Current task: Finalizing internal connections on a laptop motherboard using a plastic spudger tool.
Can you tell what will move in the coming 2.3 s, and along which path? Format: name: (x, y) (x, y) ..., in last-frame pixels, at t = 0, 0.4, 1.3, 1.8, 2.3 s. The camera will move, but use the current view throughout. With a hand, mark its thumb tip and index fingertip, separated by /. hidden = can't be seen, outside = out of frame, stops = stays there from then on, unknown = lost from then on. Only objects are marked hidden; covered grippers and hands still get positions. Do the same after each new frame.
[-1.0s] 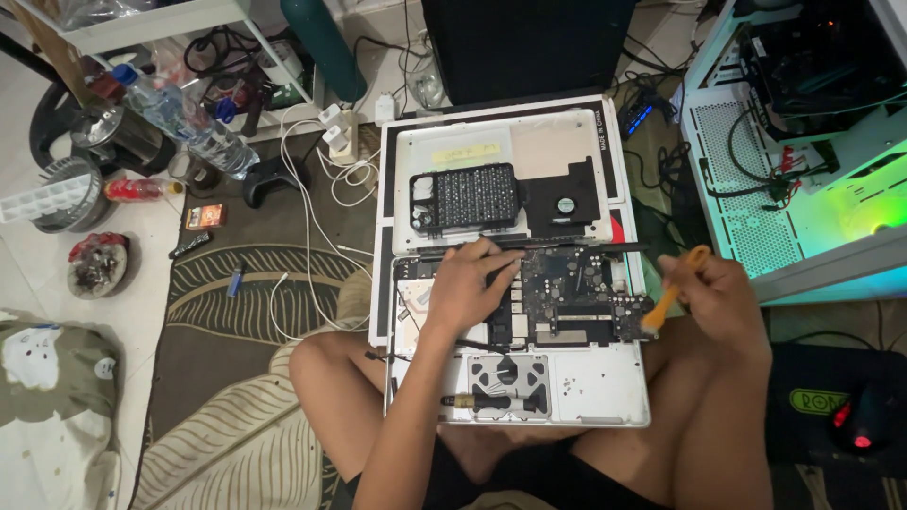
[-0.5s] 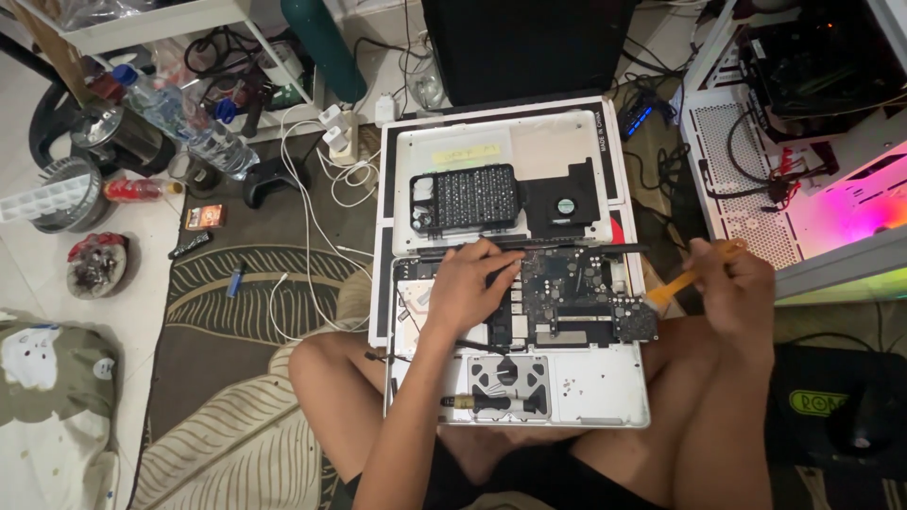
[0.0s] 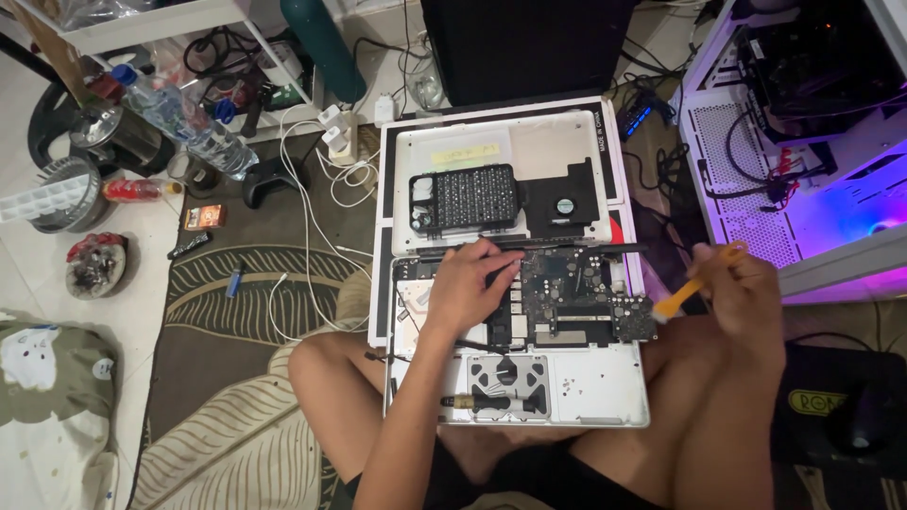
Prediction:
orange plastic brush tool: (694, 283) (688, 290) (693, 283) (691, 287) (678, 290)
right hand: (703, 256)/(692, 276) (692, 260)/(685, 282) (697, 255)/(690, 274) (693, 258)/(686, 280) (679, 262)/(673, 280)

